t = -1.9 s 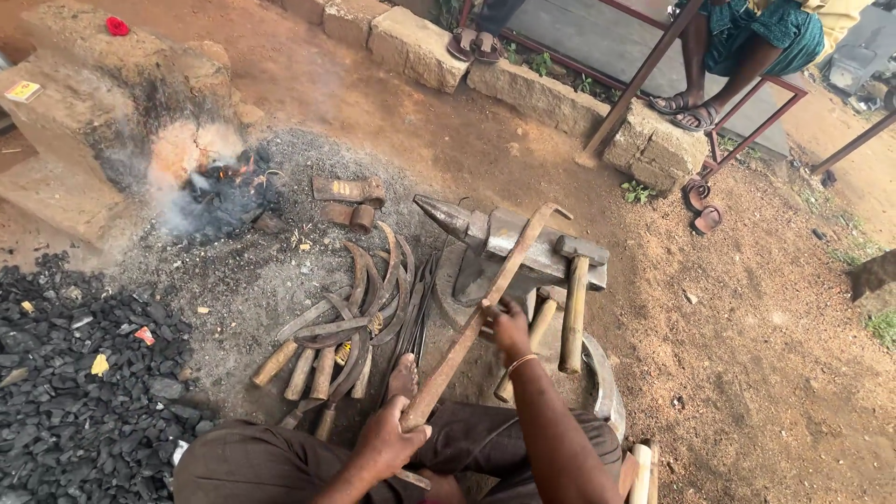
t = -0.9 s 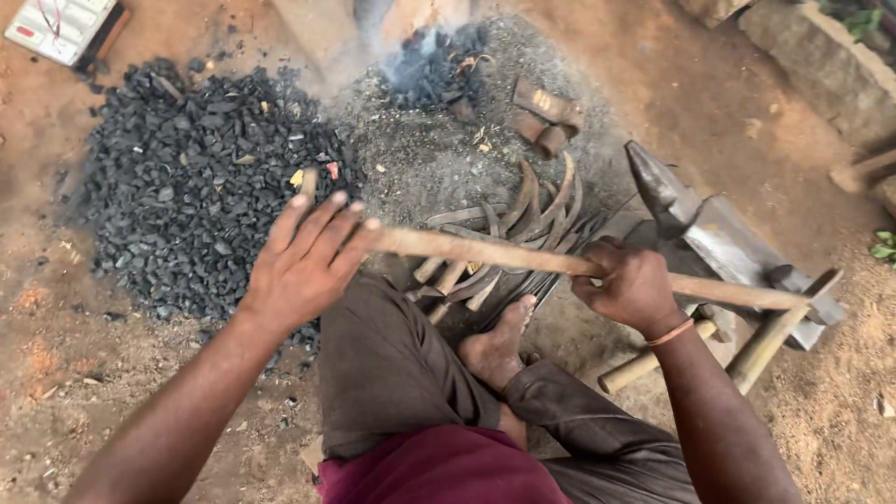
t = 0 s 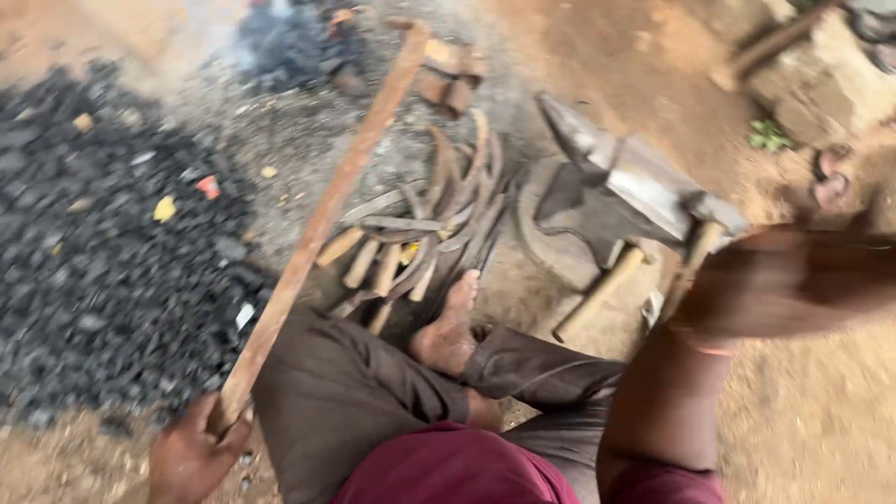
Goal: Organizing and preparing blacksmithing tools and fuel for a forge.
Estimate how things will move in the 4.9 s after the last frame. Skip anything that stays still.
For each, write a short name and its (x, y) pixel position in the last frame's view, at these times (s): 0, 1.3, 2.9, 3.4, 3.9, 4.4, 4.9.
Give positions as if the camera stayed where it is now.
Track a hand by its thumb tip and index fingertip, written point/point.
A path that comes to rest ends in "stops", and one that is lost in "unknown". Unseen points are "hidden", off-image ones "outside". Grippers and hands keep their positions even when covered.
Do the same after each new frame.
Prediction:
long rusty iron bar with bent ends: (319, 227) (370, 223) hidden hidden (347, 250) (360, 254) (364, 261)
thin metal poker with loop handle: hidden (515, 201) (581, 358) (581, 358) (532, 316) (539, 270) (402, 352)
left hand: (254, 418)/(231, 414) (309, 384)/(289, 375) unknown
right hand: (812, 252)/(783, 194) (466, 267)/(481, 264) outside (540, 348)/(555, 311) (492, 341)/(493, 332) (501, 344)/(498, 320) (468, 370)/(454, 341)

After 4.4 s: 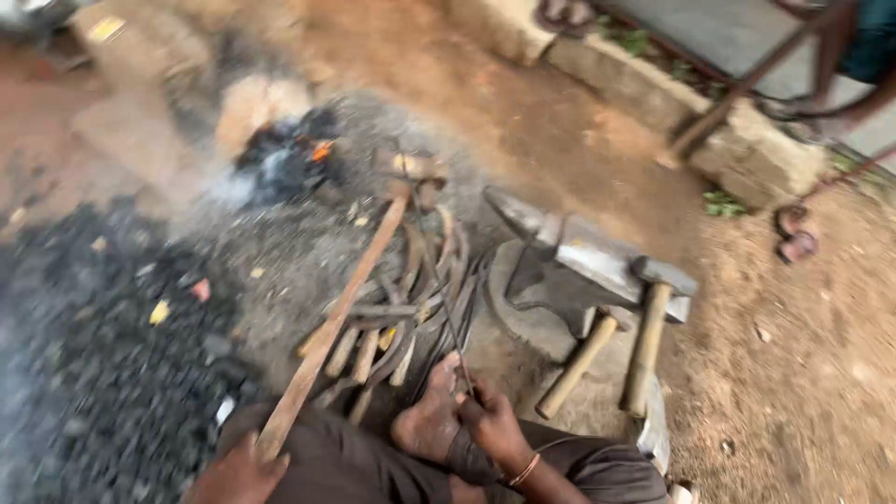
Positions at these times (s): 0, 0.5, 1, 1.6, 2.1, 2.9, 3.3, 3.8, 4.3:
thin metal poker with loop handle: (445, 301) (324, 378) (303, 355) (319, 318) (332, 285) (355, 289) (382, 293) (383, 252) (470, 212)
left hand: (286, 453)/(253, 435) (289, 470)/(259, 457) (292, 466)/(265, 453) (288, 465)/(262, 451) (287, 466)/(263, 452) (287, 466)/(260, 450) (290, 462)/(262, 448) (290, 466)/(257, 442) (285, 458)/(249, 443)
right hand: (458, 394)/(456, 371) (425, 421)/(413, 394) (392, 379)/(380, 367) (388, 351)/(387, 331) (378, 313)/(375, 297) (421, 341)/(422, 318) (439, 358)/(438, 335) (416, 314)/(417, 293) (458, 316)/(470, 285)

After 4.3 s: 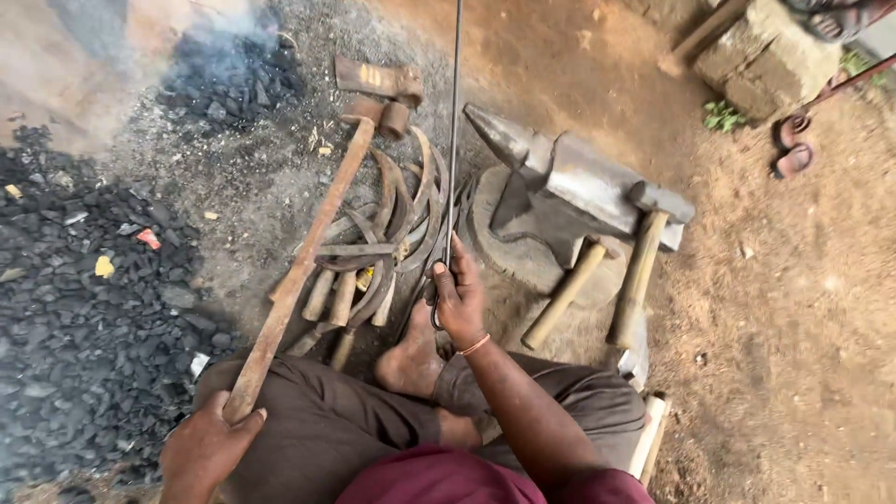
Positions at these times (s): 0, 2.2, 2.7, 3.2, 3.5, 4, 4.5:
long rusty iron bar with bent ends: (301, 266) hidden (314, 273) (294, 281) (294, 279) (286, 289) (283, 291)
thin metal poker with loop handle: (452, 161) hidden (372, 176) (341, 152) (336, 119) (339, 151) (327, 174)
right hand: (439, 268)/(452, 234) (482, 377)/(496, 340) (403, 258)/(404, 236) (374, 203)/(367, 180) (376, 195)/(367, 161) (391, 208)/(385, 186) (369, 232)/(365, 206)

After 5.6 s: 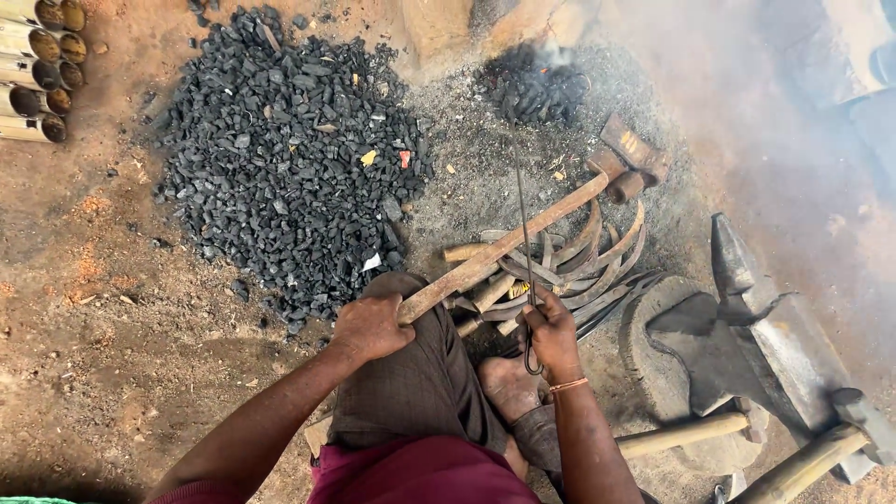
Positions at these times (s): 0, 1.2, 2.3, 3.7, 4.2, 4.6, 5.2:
thin metal poker with loop handle: (528, 255) (538, 236) (524, 223) (513, 207) (534, 241) (557, 206) (549, 232)
right hand: (524, 310)/(528, 288) (534, 298)/(543, 276) (524, 297)/(530, 277) (510, 259)/(511, 243) (534, 303)/(540, 283) (544, 280)/(552, 258) (557, 297)/(557, 265)

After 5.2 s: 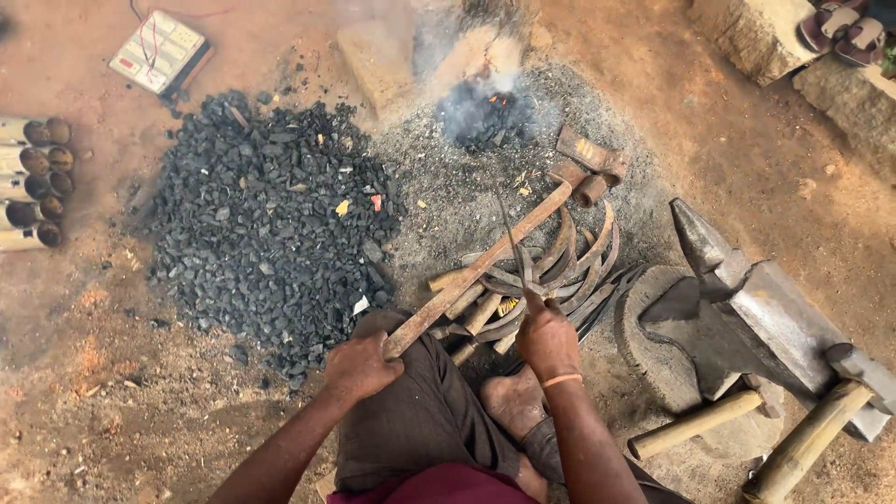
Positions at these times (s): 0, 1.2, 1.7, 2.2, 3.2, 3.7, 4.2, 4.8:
thin metal poker with loop handle: (517, 255) (543, 231) (578, 209) (571, 237) (544, 245) (520, 241) (533, 215) (532, 219)
right hand: (536, 317)/(531, 285) (545, 280)/(548, 254) (557, 312)/(569, 286) (564, 325)/(575, 302) (547, 312)/(556, 286) (530, 323)/(537, 296) (539, 295)/(545, 266) (539, 303)/(543, 274)

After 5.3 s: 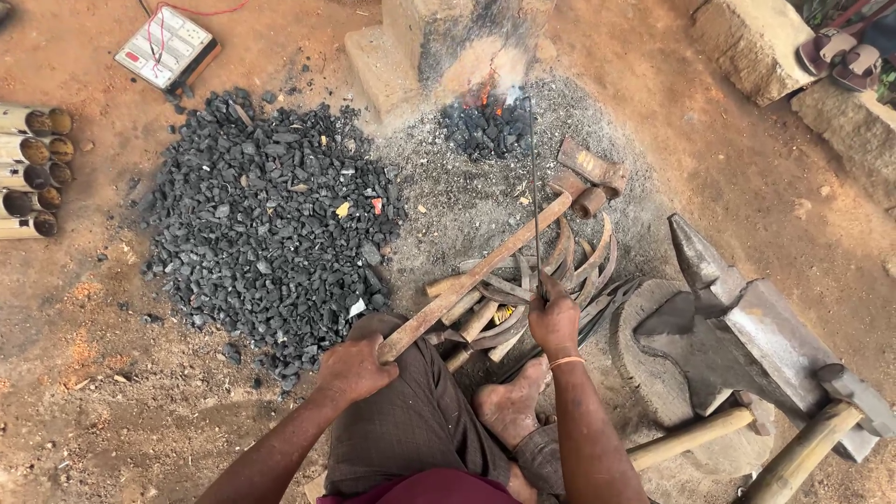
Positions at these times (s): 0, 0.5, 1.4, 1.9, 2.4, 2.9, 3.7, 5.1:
long rusty iron bar with bent ends: (476, 274) (475, 271) (472, 274) (475, 278) (470, 271) (452, 230) (422, 183) (404, 134)
thin metal poker with loop handle: (536, 224) (535, 218) (541, 229) (519, 258) (599, 309) stops
left hand: (391, 371)/(376, 358) (392, 370)/(376, 354) (390, 371)/(376, 353) (393, 375)/(377, 356) (392, 368)/(379, 354) (382, 339)/(378, 336) (379, 242)/(395, 257) (332, 183)/(323, 169)
right hand: (538, 295)/(543, 269) (534, 305)/(543, 278) (538, 312)/(547, 286) (535, 323)/(534, 295) (568, 345)/(587, 328) (568, 385)/(590, 362) (571, 430)/(587, 410) (572, 423)/(576, 405)

